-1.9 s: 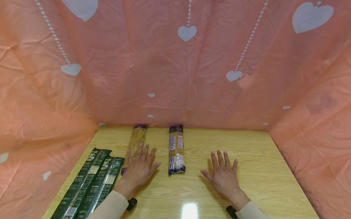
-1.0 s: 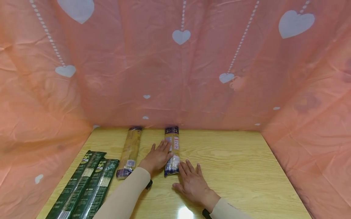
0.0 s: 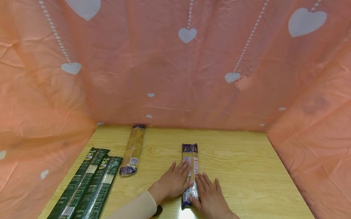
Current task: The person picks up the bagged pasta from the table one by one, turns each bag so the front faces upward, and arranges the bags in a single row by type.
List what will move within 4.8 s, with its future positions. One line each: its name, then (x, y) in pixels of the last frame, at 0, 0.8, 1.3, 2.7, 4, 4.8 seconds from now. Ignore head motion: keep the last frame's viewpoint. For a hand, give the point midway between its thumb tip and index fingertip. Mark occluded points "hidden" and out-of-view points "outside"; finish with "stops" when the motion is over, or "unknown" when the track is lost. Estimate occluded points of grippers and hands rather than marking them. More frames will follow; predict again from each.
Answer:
clear spaghetti bag with purple crest: (190, 175) (191, 176) (191, 176) (189, 158) (188, 154) (189, 154)
left hand: (190, 174) (191, 152) (196, 148) (193, 131) (184, 127) (187, 127)
right hand: (190, 186) (193, 191) (194, 199) (190, 184) (191, 177) (188, 180)

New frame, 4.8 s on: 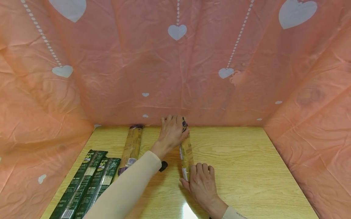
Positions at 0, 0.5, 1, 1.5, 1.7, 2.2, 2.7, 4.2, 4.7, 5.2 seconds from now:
clear spaghetti bag with purple crest: (186, 152) (184, 154) (183, 153) (182, 154) (186, 152) (202, 150) (206, 151) (205, 153) (210, 154) (225, 152)
left hand: (183, 125) (181, 127) (180, 125) (175, 125) (178, 124) (195, 122) (200, 122) (201, 165) (207, 166) (222, 164)
right hand: (186, 178) (189, 176) (185, 177) (185, 178) (190, 177) (207, 175) (210, 176) (205, 165) (211, 165) (226, 163)

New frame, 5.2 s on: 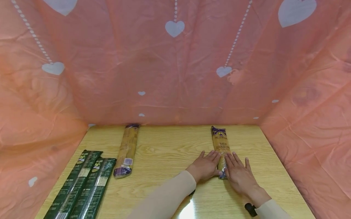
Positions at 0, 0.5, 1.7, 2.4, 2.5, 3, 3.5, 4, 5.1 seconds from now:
La Sicilia spaghetti bag with purple label: (127, 150) (127, 150) (127, 150) (127, 151) (127, 151) (129, 150) (136, 154) (146, 157) (180, 168)
left hand: (220, 164) (227, 163) (134, 140) (127, 145) (127, 145) (130, 147) (138, 151) (149, 154) (183, 165)

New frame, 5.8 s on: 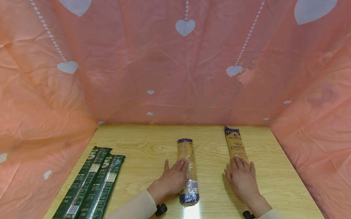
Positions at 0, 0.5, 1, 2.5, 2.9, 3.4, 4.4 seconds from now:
La Sicilia spaghetti bag with purple label: (187, 171) (187, 173) (187, 172) (190, 160) (190, 158) (191, 154) (191, 154)
left hand: (187, 169) (185, 162) (188, 143) (191, 126) (192, 125) (195, 122) (190, 122)
right hand: (226, 165) (200, 183) (191, 197) (194, 189) (192, 185) (191, 179) (190, 177)

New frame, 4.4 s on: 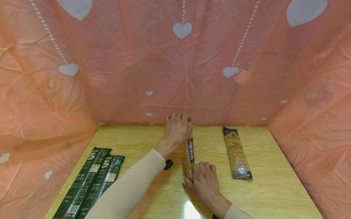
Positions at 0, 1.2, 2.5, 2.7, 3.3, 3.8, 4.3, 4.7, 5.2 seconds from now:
La Sicilia spaghetti bag with purple label: (189, 153) (183, 155) (198, 159) (198, 159) (199, 160) (199, 160) (206, 155) (213, 152) (214, 151)
left hand: (188, 122) (178, 125) (195, 128) (195, 130) (192, 158) (194, 169) (202, 164) (209, 160) (210, 160)
right hand: (189, 177) (186, 176) (200, 180) (200, 179) (201, 173) (197, 176) (205, 171) (212, 166) unknown

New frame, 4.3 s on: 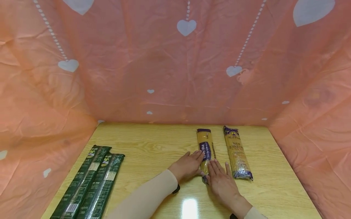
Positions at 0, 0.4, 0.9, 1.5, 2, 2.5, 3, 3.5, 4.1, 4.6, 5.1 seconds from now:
La Sicilia spaghetti bag with purple label: (207, 155) (214, 152) stops
dark green pasta bag: (99, 186) (99, 186) (99, 186) (99, 186) (99, 186) (99, 188) (101, 186) (118, 179) (141, 168) (159, 166) (158, 166)
left hand: (203, 164) (209, 160) (211, 159) (176, 154) (133, 161) (108, 182) (112, 179) (126, 168) (148, 157) (166, 155) (158, 160)
right hand: (205, 170) (213, 166) unknown

